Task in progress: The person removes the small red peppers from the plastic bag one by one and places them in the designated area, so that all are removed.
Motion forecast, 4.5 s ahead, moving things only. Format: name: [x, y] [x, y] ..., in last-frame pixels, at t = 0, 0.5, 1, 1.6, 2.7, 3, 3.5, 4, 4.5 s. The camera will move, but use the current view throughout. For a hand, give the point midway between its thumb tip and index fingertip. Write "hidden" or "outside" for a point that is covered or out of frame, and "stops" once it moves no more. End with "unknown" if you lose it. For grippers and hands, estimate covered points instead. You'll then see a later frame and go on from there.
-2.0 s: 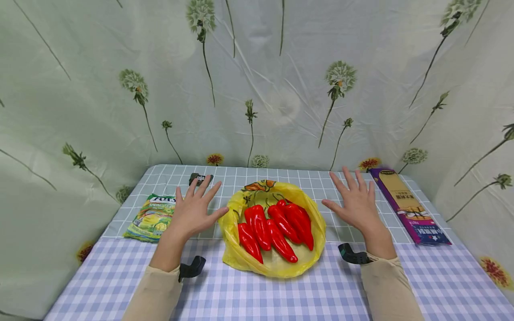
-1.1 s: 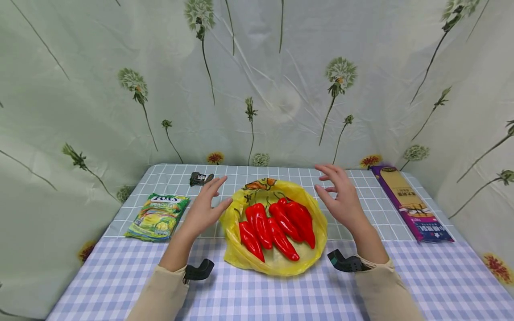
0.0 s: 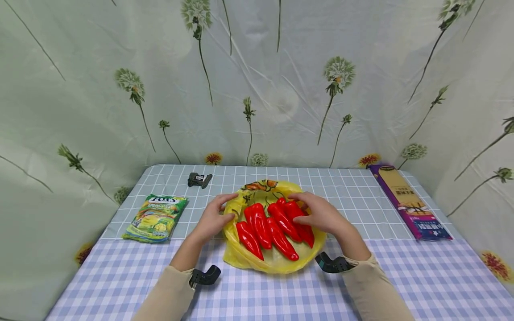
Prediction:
small red pepper: [300, 218] [299, 214] [297, 212] [298, 203] [321, 184] [327, 183] [330, 188] [332, 193] [332, 194]
right hand: [289, 211] [287, 207] [285, 206] [291, 192] [320, 175] [326, 175] [329, 182] [330, 189] [330, 191]

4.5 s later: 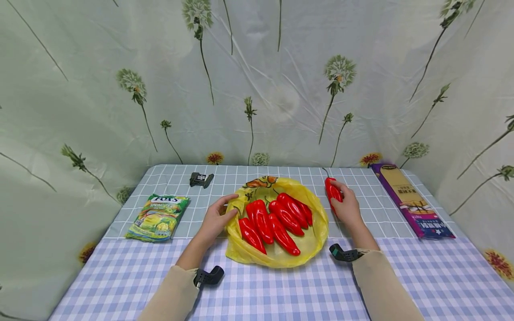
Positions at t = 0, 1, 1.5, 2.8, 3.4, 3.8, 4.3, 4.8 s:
right hand: [332, 190] [330, 188] [326, 181] [288, 190] [267, 206] [259, 213] [256, 217] [254, 220]

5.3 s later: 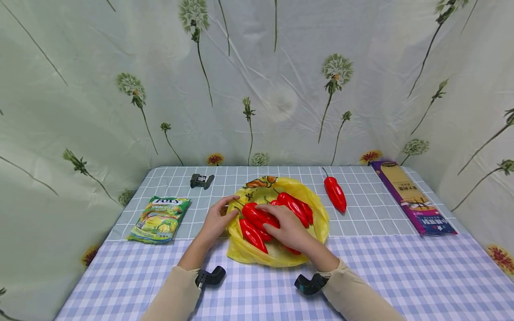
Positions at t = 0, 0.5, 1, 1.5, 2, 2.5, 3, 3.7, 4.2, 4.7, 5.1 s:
small red pepper: [260, 216] [261, 214] [266, 207] [274, 198] [280, 193] [288, 187] [299, 181] [318, 175] [334, 174] [345, 178] [349, 182]
right hand: [256, 218] [260, 214] [265, 207] [275, 197] [281, 195] [291, 189] [301, 182] [322, 176] [339, 176] [350, 181] [355, 185]

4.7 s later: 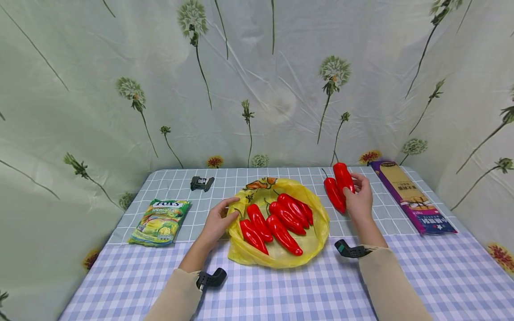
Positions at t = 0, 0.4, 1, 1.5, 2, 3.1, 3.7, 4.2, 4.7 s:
small red pepper: [344, 178] [348, 182] [349, 187] [346, 189] [346, 188] [352, 193] stops
right hand: [349, 181] [354, 185] [354, 190] [352, 191] [353, 191] [337, 177] [310, 183] [296, 192] [289, 199]

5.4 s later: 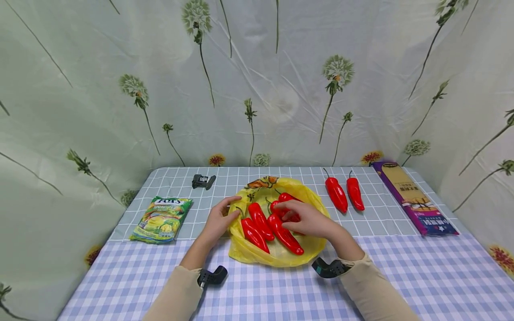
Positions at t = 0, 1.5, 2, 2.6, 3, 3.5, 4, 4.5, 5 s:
small red pepper: [284, 235] [282, 234] [283, 233] [285, 229] [286, 223] [288, 211] [293, 200] [304, 190] [320, 183]
right hand: [275, 220] [272, 233] [275, 231] [276, 230] [277, 222] [281, 206] [287, 195] [299, 185] [317, 174]

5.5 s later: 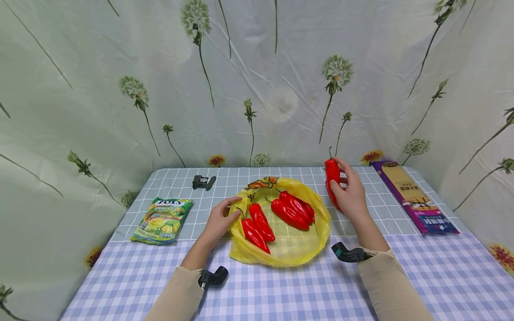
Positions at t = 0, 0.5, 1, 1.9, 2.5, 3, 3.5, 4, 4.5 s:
small red pepper: [333, 177] [346, 175] [353, 178] [366, 186] [363, 188] [359, 188] stops
right hand: [332, 169] [348, 170] [355, 175] [368, 185] [366, 188] [361, 190] [358, 189] [358, 188] [357, 185]

